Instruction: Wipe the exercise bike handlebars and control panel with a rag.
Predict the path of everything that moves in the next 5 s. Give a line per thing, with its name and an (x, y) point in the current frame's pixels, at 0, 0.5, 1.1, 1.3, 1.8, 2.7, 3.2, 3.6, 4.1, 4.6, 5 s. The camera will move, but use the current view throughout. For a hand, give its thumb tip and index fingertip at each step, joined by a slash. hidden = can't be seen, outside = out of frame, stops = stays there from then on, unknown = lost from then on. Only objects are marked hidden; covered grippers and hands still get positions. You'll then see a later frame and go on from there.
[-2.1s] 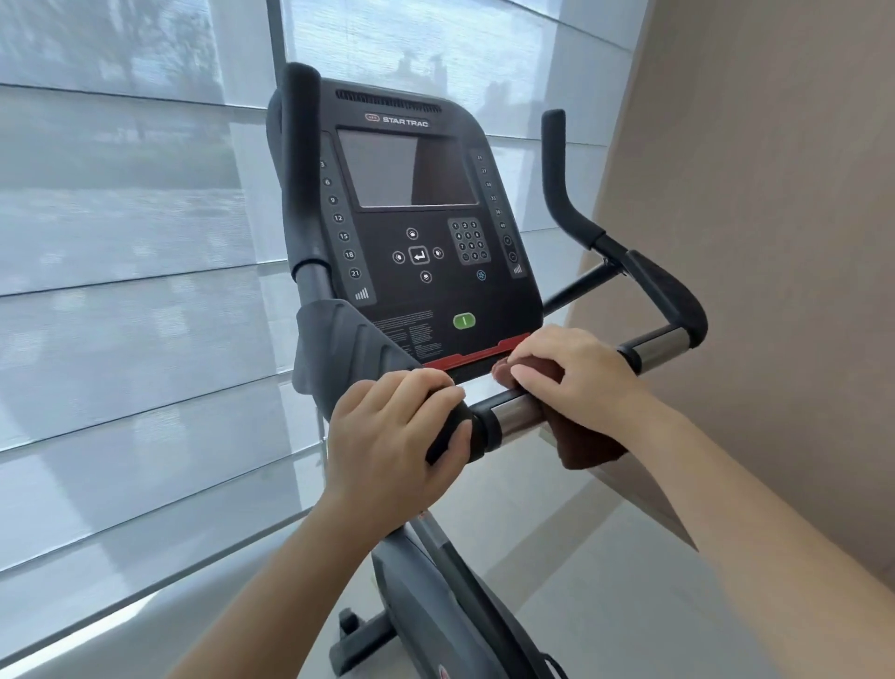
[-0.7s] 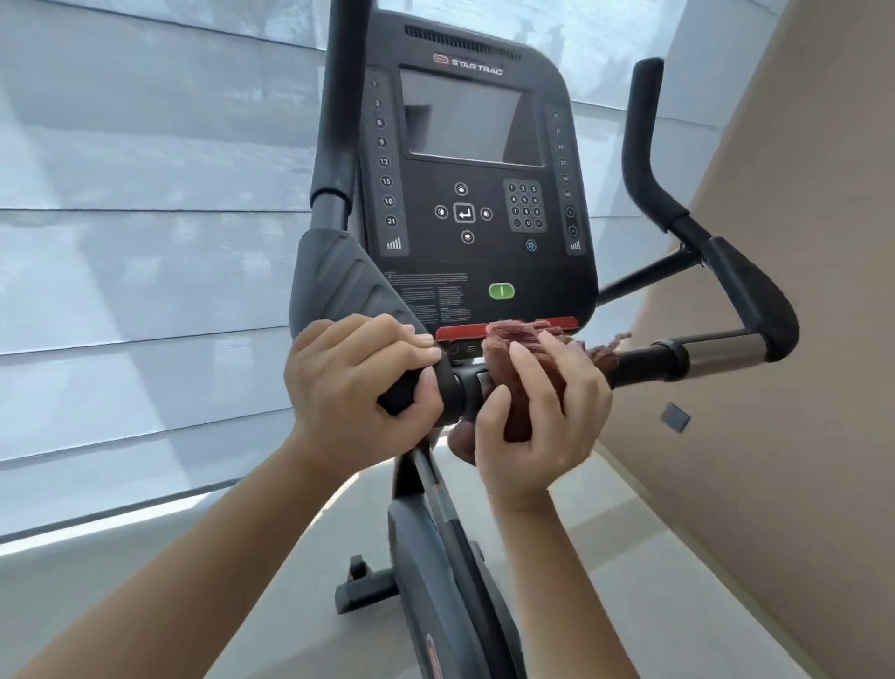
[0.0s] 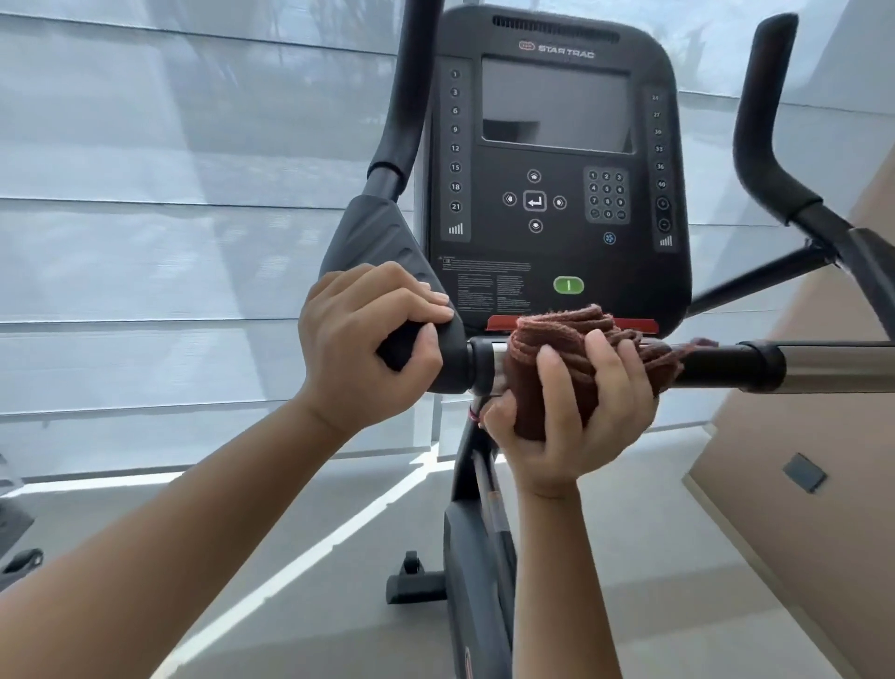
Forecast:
brown rag: (573, 367) (557, 368) (726, 392) (733, 391) (758, 394) (713, 364) (767, 376) (801, 382) (887, 388) outside (857, 372)
left hand: (427, 308)/(442, 314) (427, 310)/(440, 315) (599, 356)/(576, 349) (613, 348)/(584, 344) (620, 344)/(592, 337) (618, 336)/(592, 335) (617, 337)/(598, 335) (766, 361)/(753, 334) (726, 377)/(725, 361) (741, 358)/(723, 361) (733, 361)/(716, 359)
right hand: (526, 369)/(550, 332) (523, 356)/(533, 315) (712, 338)/(697, 309) (719, 333)/(704, 310) (671, 332)/(623, 331) (673, 365)/(692, 328) (762, 349)/(761, 317) (805, 347)/(792, 313) (820, 327)/(770, 309) (833, 328)/(782, 312) (878, 348)/(865, 316)

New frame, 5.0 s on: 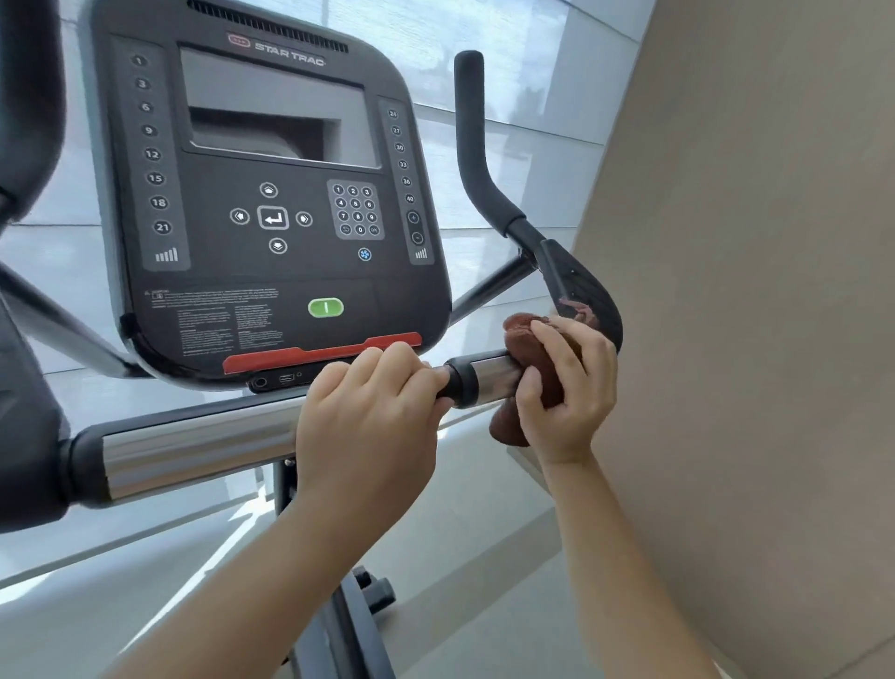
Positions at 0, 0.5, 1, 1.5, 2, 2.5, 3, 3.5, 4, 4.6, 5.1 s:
brown rag: (537, 372) (557, 373) (554, 372) (509, 390) (485, 442) outside hidden hidden hidden hidden outside
left hand: (431, 387)/(421, 386) (434, 386)/(426, 383) (434, 382)/(428, 380) (433, 391)/(425, 393) (393, 520)/(410, 501) outside/(388, 645) unknown
right hand: (545, 351)/(538, 323) (544, 370)/(565, 339) (548, 368)/(563, 336) (501, 358)/(509, 329) (460, 384)/(464, 341) (514, 627)/(518, 542) unknown

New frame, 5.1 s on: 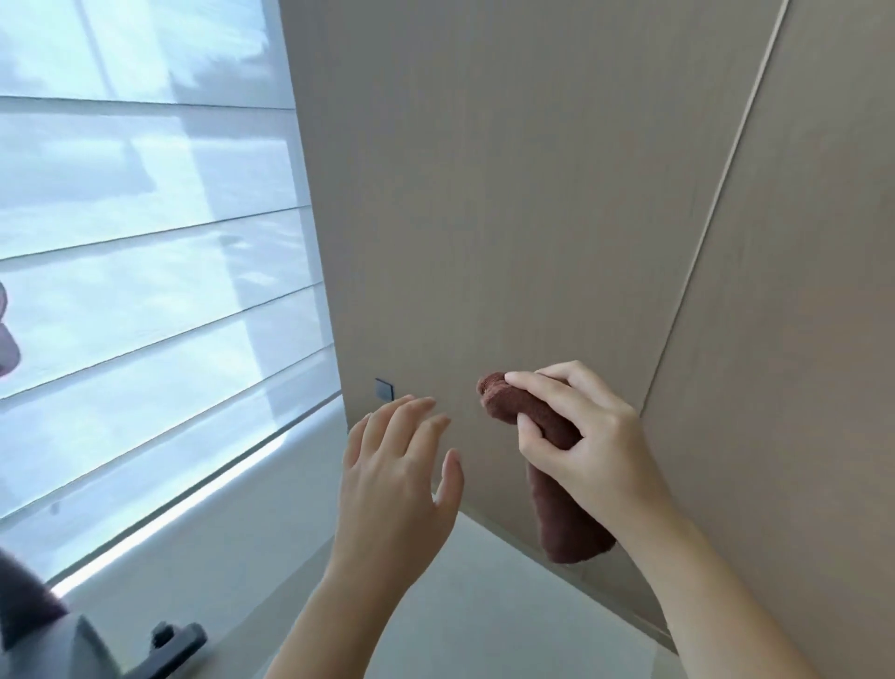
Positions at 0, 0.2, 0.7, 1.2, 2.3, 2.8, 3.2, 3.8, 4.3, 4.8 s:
brown rag: (554, 469) (495, 367) (303, 330) (23, 291) outside outside outside (6, 306) (12, 303) outside
left hand: (448, 463)/(441, 430) (419, 371)/(412, 347) (212, 347)/(190, 339) outside outside outside outside outside outside outside
right hand: (524, 415)/(506, 377) (467, 329)/(449, 298) (267, 305)/(238, 278) outside outside outside outside outside outside outside

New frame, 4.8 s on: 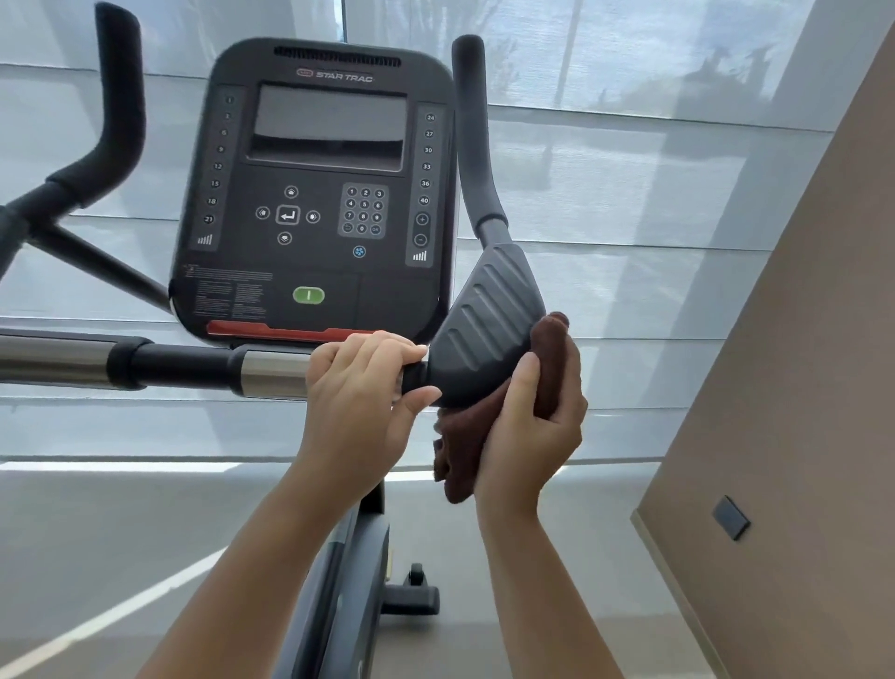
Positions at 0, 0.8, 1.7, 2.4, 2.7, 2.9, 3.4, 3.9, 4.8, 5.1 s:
brown rag: (496, 409) (523, 383) (578, 284) (499, 155) (525, 178) (491, 102) (505, 115) (519, 171) (507, 195) (512, 152)
left hand: (430, 387)/(413, 368) (419, 398)/(420, 369) (502, 295)/(500, 244) (507, 266)/(506, 240) (501, 264)/(507, 243) (500, 258)/(505, 243) (506, 254)/(509, 239) (496, 264)/(504, 242) (491, 256)/(502, 237) (486, 235)/(492, 226)
right hand: (532, 358)/(556, 329) (532, 329)/(550, 298) (540, 262)/(529, 223) (476, 133)/(471, 98) (497, 157)/(490, 120) (476, 72)/(473, 32) (487, 96)/(486, 59) (493, 162)/(479, 132) (471, 185)/(451, 163) (481, 142)/(461, 110)

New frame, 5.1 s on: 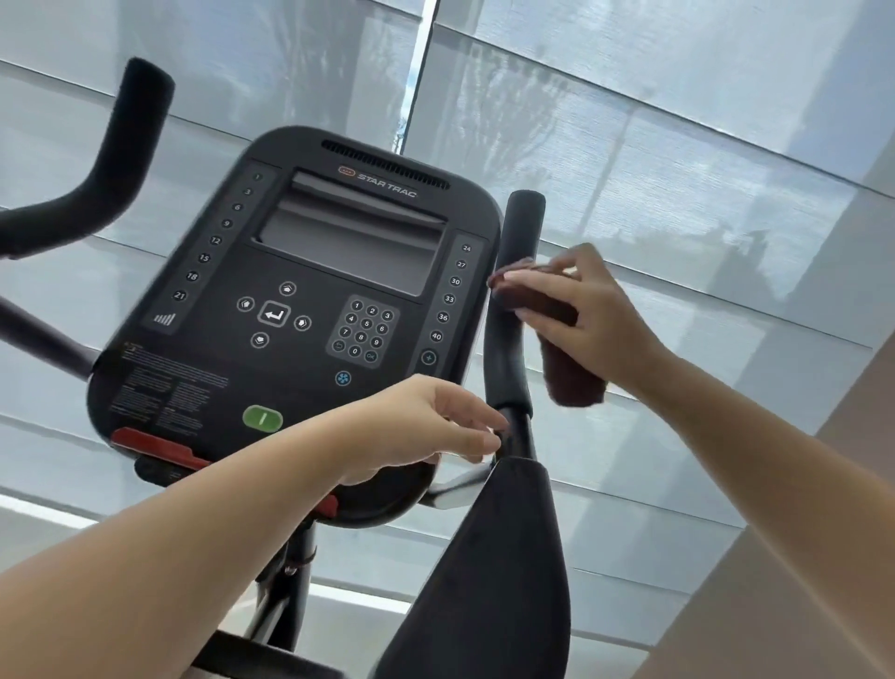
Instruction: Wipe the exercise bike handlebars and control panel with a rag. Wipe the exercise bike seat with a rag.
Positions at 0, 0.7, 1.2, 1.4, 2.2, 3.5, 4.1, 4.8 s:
brown rag: (557, 333) (524, 273) (552, 244) (537, 323) (554, 335) (590, 540) outside outside
left hand: (504, 442)/(515, 429) (414, 415)/(420, 345) (464, 369)/(451, 326) (504, 390)/(502, 338) (501, 414)/(506, 358) (493, 561)/(494, 496) outside/(443, 635) outside
right hand: (521, 311)/(506, 271) (496, 247)/(495, 213) (527, 221)/(531, 175) (507, 307)/(502, 268) (534, 303)/(538, 263) (530, 467)/(521, 434) (525, 639)/(517, 569) outside

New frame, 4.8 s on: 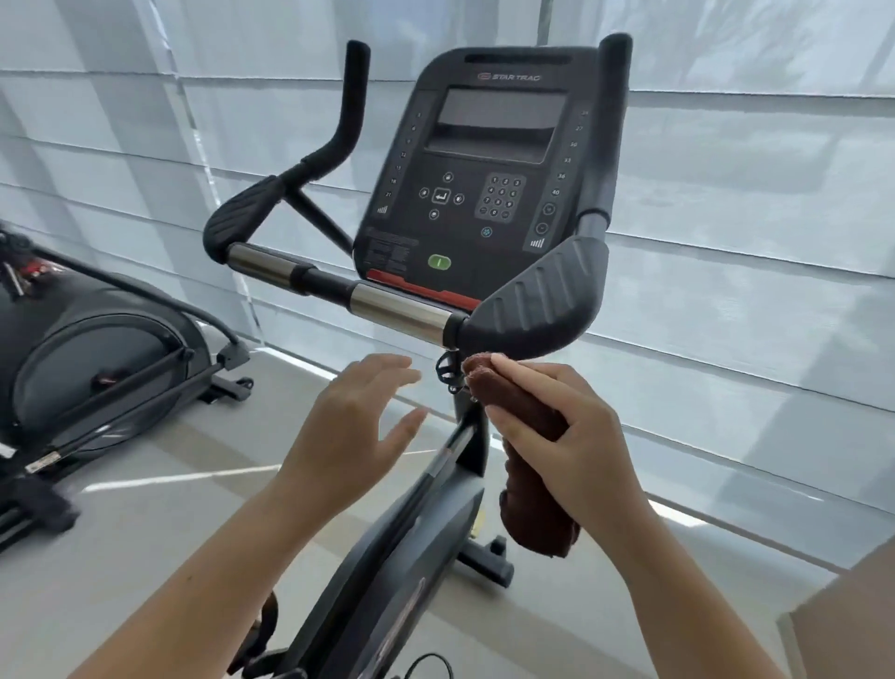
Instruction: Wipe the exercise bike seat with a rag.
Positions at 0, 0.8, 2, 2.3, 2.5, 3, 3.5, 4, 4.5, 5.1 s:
brown rag: (529, 455) outside outside (157, 647) outside outside (221, 607) (211, 675) outside outside
left hand: (417, 415)/(415, 378) outside outside outside outside outside outside outside outside outside
right hand: (486, 411)/(486, 353) outside outside outside outside outside (177, 640)/(148, 646) (200, 627)/(207, 594) outside/(189, 638) outside

